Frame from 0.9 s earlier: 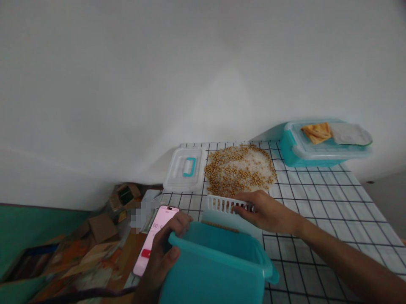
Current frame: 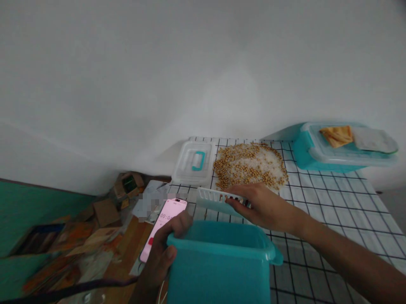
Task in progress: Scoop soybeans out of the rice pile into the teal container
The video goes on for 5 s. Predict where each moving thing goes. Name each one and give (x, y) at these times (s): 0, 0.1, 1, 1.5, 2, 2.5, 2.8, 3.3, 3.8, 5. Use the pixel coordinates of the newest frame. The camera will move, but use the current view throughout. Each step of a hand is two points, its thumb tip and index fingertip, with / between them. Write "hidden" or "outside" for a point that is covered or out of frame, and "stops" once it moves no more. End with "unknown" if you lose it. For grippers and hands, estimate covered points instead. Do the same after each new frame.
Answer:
open teal plastic container: (220, 262) (218, 262) (215, 259) (217, 272) (229, 278) (221, 262) (220, 262) (213, 243) (211, 247) (207, 239)
white slotted plastic scraper: (219, 202) (218, 204) (223, 210) (268, 198) (276, 206) (263, 192) (265, 189) (274, 183) (284, 187) (230, 204)
left hand: (172, 250)/(180, 245) (168, 248)/(180, 244) (176, 236)/(181, 237) (180, 230)/(191, 221) (251, 280)/(221, 231) (231, 275)/(220, 219) (242, 284)/(238, 242) (244, 288)/(234, 236) (230, 273)/(235, 243) (216, 271)/(213, 238)
right hand: (232, 204)/(224, 204) (229, 205)/(223, 206) (234, 208)/(229, 211) (285, 201)/(276, 191) (292, 205)/(279, 198) (278, 186)/(266, 183) (276, 184)/(266, 181) (290, 180)/(279, 174) (300, 183)/(291, 174) (239, 218)/(229, 202)

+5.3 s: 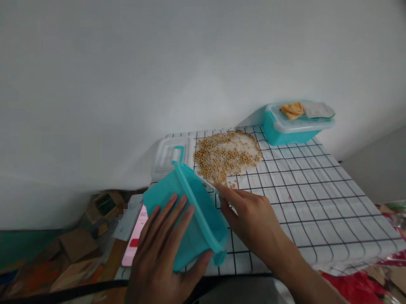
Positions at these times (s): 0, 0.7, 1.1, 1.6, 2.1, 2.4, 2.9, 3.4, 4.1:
white slotted plastic scraper: (211, 187) (245, 193) (262, 196) (243, 182) (215, 186) (217, 183) (221, 186) (225, 189) (242, 182)
left hand: (204, 245)/(194, 211) (220, 239)/(199, 205) (222, 240)/(200, 202) (220, 238)/(198, 203) (219, 236)/(198, 202) (218, 237)/(198, 202) (218, 238)/(198, 203) stops
right hand: (225, 202)/(213, 187) (255, 188)/(250, 178) (286, 189)/(276, 185) (262, 190)/(253, 179) (222, 194)/(211, 186) (231, 193)/(220, 183) (230, 190)/(224, 188) (235, 187)/(228, 184) (254, 184)/(249, 179)

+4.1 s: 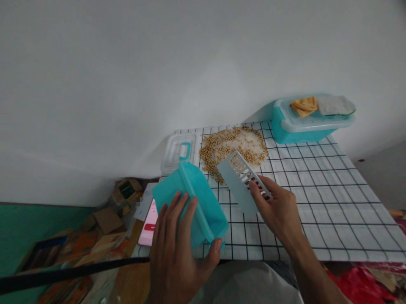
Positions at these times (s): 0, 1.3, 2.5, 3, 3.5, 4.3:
white slotted plastic scraper: (242, 182) (253, 201) (240, 208) (231, 199) (246, 193) (231, 189)
right hand: (253, 185)/(249, 178) (263, 196)/(260, 197) (253, 204)/(251, 203) (244, 197)/(241, 196) (259, 194)/(255, 191) (242, 188)/(238, 185)

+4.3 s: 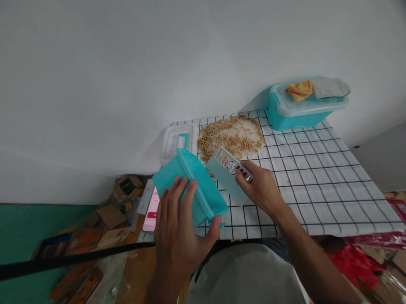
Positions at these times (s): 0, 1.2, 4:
white slotted plastic scraper: (228, 174) (231, 182) (229, 146)
right hand: (239, 172)/(235, 170) (243, 178)/(242, 180) (237, 138)/(239, 139)

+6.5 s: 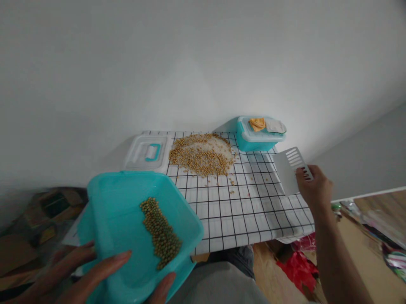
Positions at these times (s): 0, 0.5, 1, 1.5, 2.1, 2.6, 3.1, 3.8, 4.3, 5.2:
open teal plastic container: hidden hidden (165, 216) (169, 216) (164, 208) (157, 213) (151, 214) (161, 203) (161, 201) (169, 204)
white slotted plastic scraper: (291, 171) (247, 174) (242, 184) (258, 181) (246, 185) (204, 163) (191, 183) (300, 202) (245, 191) (207, 193)
right hand: (298, 170)/(300, 169) (253, 185)/(251, 182) (247, 192)/(245, 186) (263, 188)/(262, 185) (248, 196)/(248, 187) (213, 174)/(208, 170) (200, 184)/(196, 185) (303, 206)/(304, 203) (247, 203)/(248, 190) (212, 208)/(209, 193)

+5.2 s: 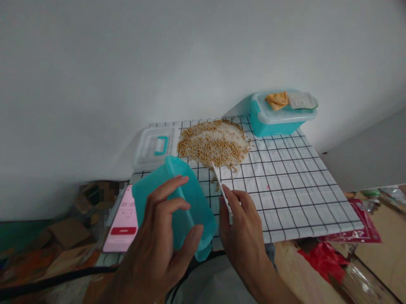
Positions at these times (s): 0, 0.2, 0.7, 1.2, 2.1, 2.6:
white slotted plastic scraper: (219, 188) (238, 190) (229, 198) (219, 201) (228, 197) (219, 197)
left hand: (191, 224)/(189, 211) (193, 220)/(190, 210) (192, 222)/(193, 215) (196, 226)/(195, 221) stops
right hand: (226, 206)/(223, 188) (243, 203)/(239, 188) (233, 213)/(228, 197) (225, 218)/(218, 201) (237, 199)/(236, 206) (228, 203)/(221, 201)

